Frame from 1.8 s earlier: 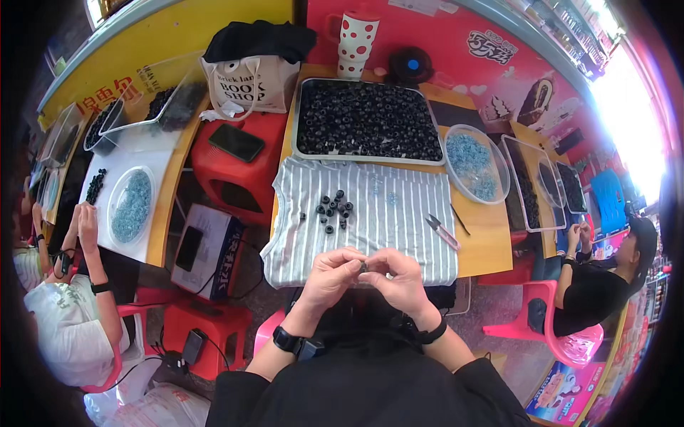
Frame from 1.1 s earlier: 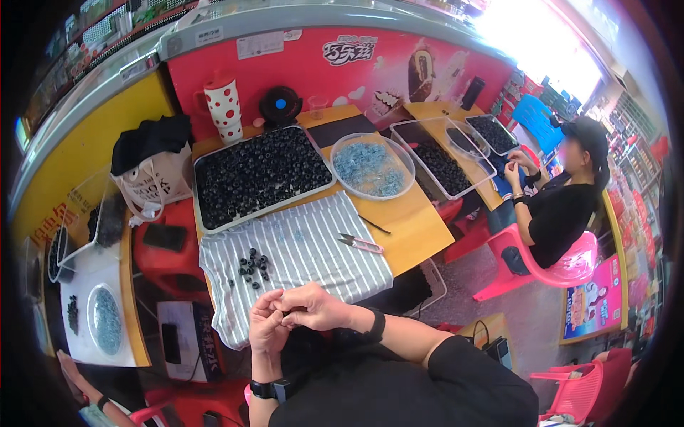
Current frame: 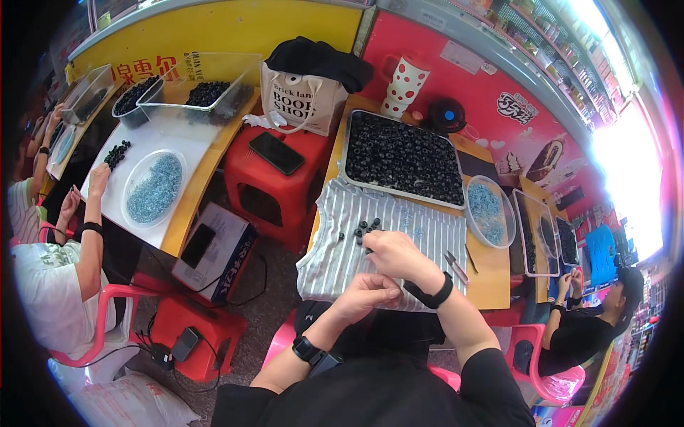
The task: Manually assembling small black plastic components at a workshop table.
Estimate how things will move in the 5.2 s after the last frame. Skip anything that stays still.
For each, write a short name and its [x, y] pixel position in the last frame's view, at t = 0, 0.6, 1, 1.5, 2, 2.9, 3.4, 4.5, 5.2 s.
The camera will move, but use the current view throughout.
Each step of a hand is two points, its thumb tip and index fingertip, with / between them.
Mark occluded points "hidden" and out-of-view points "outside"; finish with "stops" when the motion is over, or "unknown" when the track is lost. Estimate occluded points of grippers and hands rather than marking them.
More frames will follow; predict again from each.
black plastic cap: [368, 250] [383, 284] [385, 281] [387, 279] [386, 277] [381, 272] [380, 272] [386, 280] [390, 287]
left hand: [394, 292]/[397, 295] [376, 284]/[384, 276] [379, 280]/[385, 273] [381, 281]/[389, 273] [380, 279]/[388, 271] [373, 273]/[381, 267] [373, 272]/[381, 268] [378, 280]/[385, 272] [383, 288]/[391, 273]
right hand: [370, 255]/[371, 248] [400, 281]/[398, 271] [415, 244]/[412, 231] [413, 245]/[413, 236] [398, 279]/[407, 274] [390, 254]/[389, 249] [388, 264]/[392, 258] [391, 286]/[398, 284] [385, 295]/[394, 286]

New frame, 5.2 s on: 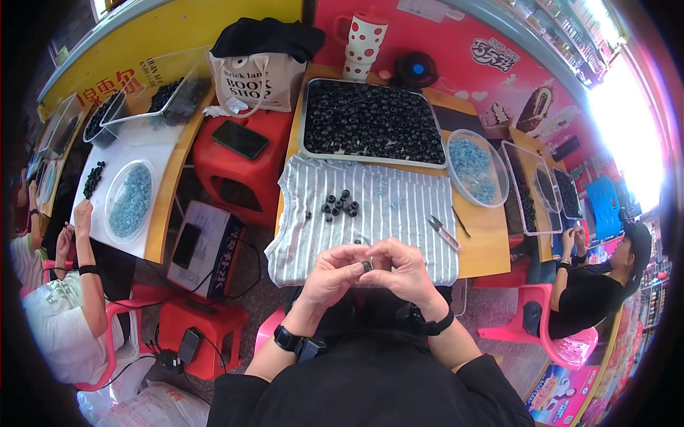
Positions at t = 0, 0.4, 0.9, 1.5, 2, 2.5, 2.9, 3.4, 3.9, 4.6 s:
black plastic cap: hidden hidden hidden hidden hidden [337, 210] [364, 235] [362, 260] stops
small black plastic insert: hidden hidden hidden [329, 221] [389, 240] [389, 241] [389, 241] [389, 242] [389, 242] hidden
left hand: [361, 267]/[368, 249] [358, 272]/[367, 244] [361, 276]/[374, 253] [384, 295]/[389, 294] [378, 286]/[385, 288] [375, 283]/[383, 282] [357, 255]/[364, 253] [356, 261]/[360, 254] stops
right hand: [364, 275]/[372, 264] [360, 282]/[362, 271] [492, 215]/[499, 211] [341, 232]/[339, 223] [390, 244]/[393, 236] [348, 219]/[345, 207] [365, 242]/[369, 231] [412, 216]/[412, 209] [404, 200]/[405, 198] [366, 264]/[373, 263]

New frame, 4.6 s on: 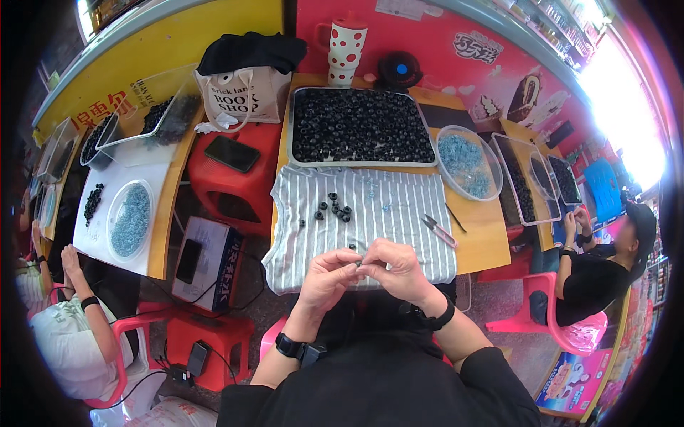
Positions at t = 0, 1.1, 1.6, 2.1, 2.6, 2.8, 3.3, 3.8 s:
black plastic cap: [358, 264] [359, 262] [363, 266] [366, 269] [350, 281] [365, 276] hidden hidden
left hand: [351, 265]/[356, 254] [352, 265]/[358, 255] [355, 268]/[360, 257] [360, 273]/[365, 258] [349, 282]/[356, 253] [354, 282]/[363, 255] [371, 287]/[382, 281] [354, 259]/[358, 254]
right hand: [361, 268]/[368, 265] [380, 260]/[380, 255] [371, 270]/[372, 268] [370, 271]/[371, 264] [355, 285]/[352, 280] [373, 279]/[370, 272] [446, 210]/[445, 200] [358, 229]/[363, 223]

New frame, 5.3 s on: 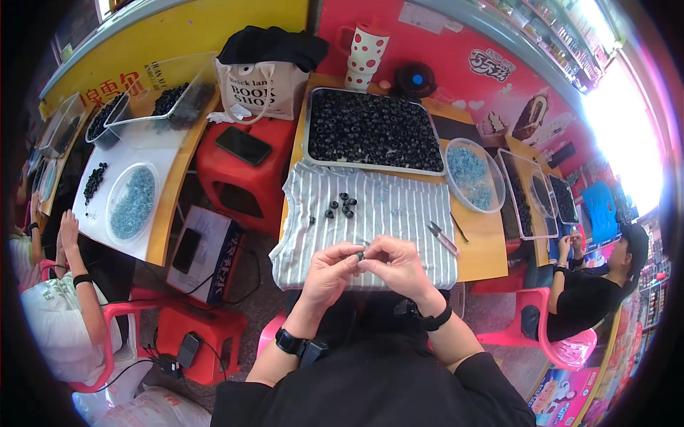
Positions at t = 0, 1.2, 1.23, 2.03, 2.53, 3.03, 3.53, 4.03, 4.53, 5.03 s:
black plastic cap: [360, 255] [356, 253] [357, 254] [364, 267] [364, 273] [367, 277] hidden hidden hidden hidden
black plastic cap: hidden hidden hidden hidden hidden hidden hidden [353, 214] [365, 263] [358, 256]
left hand: [353, 259]/[361, 248] [349, 255]/[356, 246] [350, 256]/[357, 246] [358, 268]/[363, 246] [359, 273]/[365, 242] [356, 277]/[366, 248] [370, 271]/[380, 264] [364, 261]/[372, 256] [358, 266]/[362, 254] [352, 260]/[357, 251]
right hand: [365, 262]/[370, 261] [373, 258]/[374, 256] [373, 259]/[373, 258] [367, 271]/[363, 260] [366, 281]/[361, 270] [372, 280]/[371, 274] [537, 206]/[541, 202] [357, 220]/[359, 211] [371, 265]/[367, 254] [398, 189]/[399, 182]

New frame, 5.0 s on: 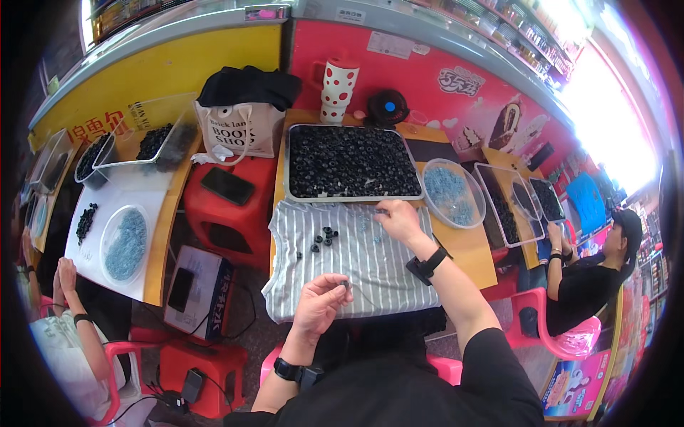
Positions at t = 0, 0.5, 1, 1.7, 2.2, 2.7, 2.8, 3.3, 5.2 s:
black plastic cap: [346, 284] [345, 283] [348, 290] [360, 301] [348, 291] [352, 295] [353, 296] [352, 306] hidden
left hand: [340, 288]/[344, 279] [339, 287]/[346, 277] [343, 294]/[351, 285] [353, 304]/[363, 296] [340, 291]/[346, 282] [346, 296]/[352, 286] [347, 297]/[353, 284] [347, 307]/[353, 280] [342, 290]/[348, 284]
right hand: [379, 215]/[379, 209] [364, 279]/[366, 278] [354, 291]/[363, 290] [310, 254]/[306, 251] [357, 298]/[359, 295] [357, 301]/[359, 295] [356, 304]/[358, 294] [354, 313]/[354, 305] [356, 293]/[355, 288]

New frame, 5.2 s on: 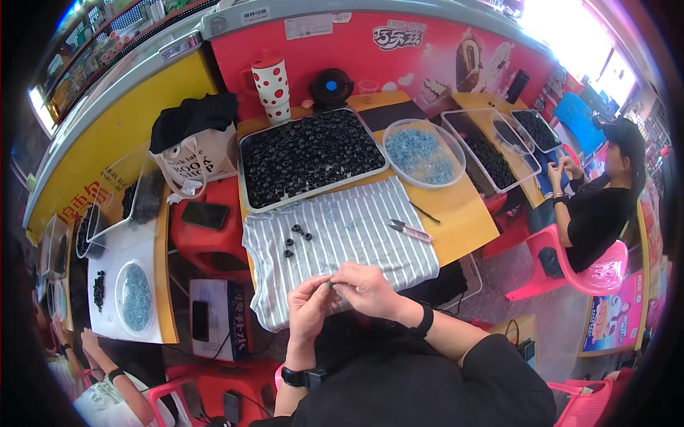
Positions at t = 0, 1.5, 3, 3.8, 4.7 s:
right hand: [339, 287]/[336, 282] [378, 250]/[380, 250] [333, 288]/[334, 288] [374, 248]/[379, 245] [343, 289]/[343, 287]

